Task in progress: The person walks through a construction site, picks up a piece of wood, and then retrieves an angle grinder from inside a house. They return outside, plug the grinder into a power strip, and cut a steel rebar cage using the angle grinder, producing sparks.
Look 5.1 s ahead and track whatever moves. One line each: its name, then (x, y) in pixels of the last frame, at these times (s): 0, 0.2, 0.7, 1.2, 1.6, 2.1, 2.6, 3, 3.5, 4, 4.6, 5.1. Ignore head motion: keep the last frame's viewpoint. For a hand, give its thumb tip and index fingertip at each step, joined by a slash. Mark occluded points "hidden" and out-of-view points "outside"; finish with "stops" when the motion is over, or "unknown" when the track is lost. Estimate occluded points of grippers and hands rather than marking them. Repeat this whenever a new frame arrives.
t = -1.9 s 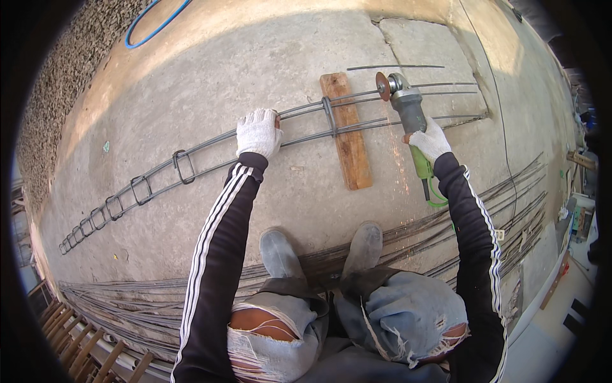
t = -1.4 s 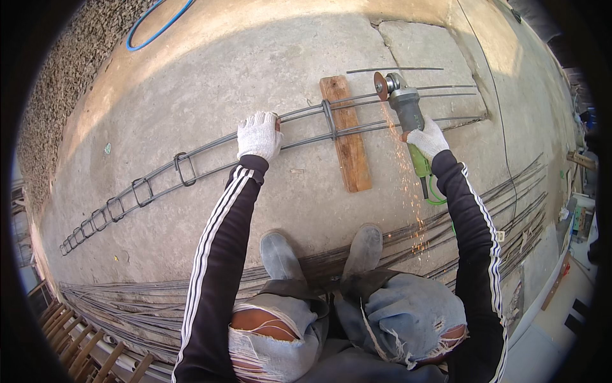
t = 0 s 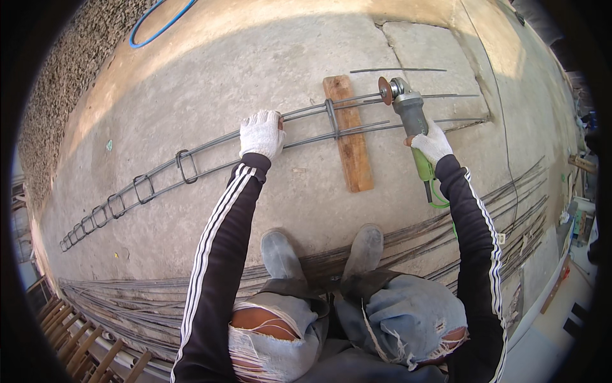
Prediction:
green and grey angle grinder: (413, 120) (420, 121) (430, 151) (410, 157) (408, 157) (425, 159) (447, 161) (444, 156) (424, 148) (418, 138) stops
long steel rebar cage: (271, 134) (270, 133) (270, 131) (269, 135) (269, 135) (266, 138) (270, 130) (268, 118) stops
left hand: (279, 122)/(276, 119) (279, 123)/(275, 119) (291, 141)/(275, 109) (290, 148)/(275, 108) (288, 146)/(278, 108) (284, 159)/(289, 139) (280, 136)/(277, 134) (286, 115)/(270, 107) (292, 125)/(271, 107) stops
right hand: (408, 141)/(417, 128) (411, 141)/(417, 131) (420, 168)/(428, 155) (403, 176)/(410, 166) (400, 176)/(408, 164) (415, 177)/(422, 166) (435, 178)/(441, 170) (433, 174)/(440, 167) (414, 169)/(422, 155) (410, 159)/(418, 145) stops

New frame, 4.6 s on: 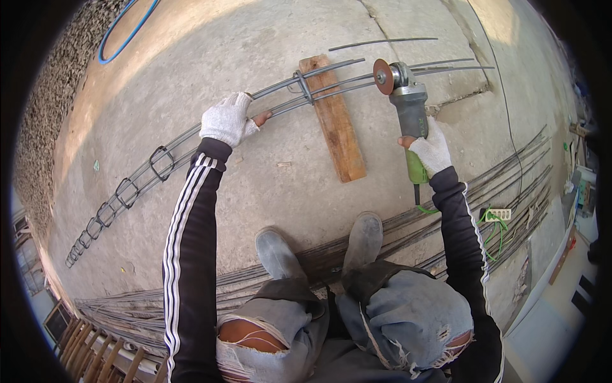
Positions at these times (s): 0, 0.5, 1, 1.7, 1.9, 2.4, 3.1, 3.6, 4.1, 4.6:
green and grey angle grinder: (411, 115) (412, 115) (412, 117) (411, 116) (412, 118) (424, 132) (414, 124) stops
left hand: (270, 115)/(245, 101) (271, 114)/(245, 103) (271, 114)/(246, 102) (272, 111)/(246, 101) (271, 109)/(245, 99) (243, 118)/(244, 93) (243, 125)/(248, 101) stops
right hand: (403, 139)/(411, 124) (402, 140)/(412, 125) (405, 142)/(414, 127) (404, 140)/(415, 125) (404, 143)/(417, 127) (412, 154)/(423, 139) (405, 150)/(416, 128) stops

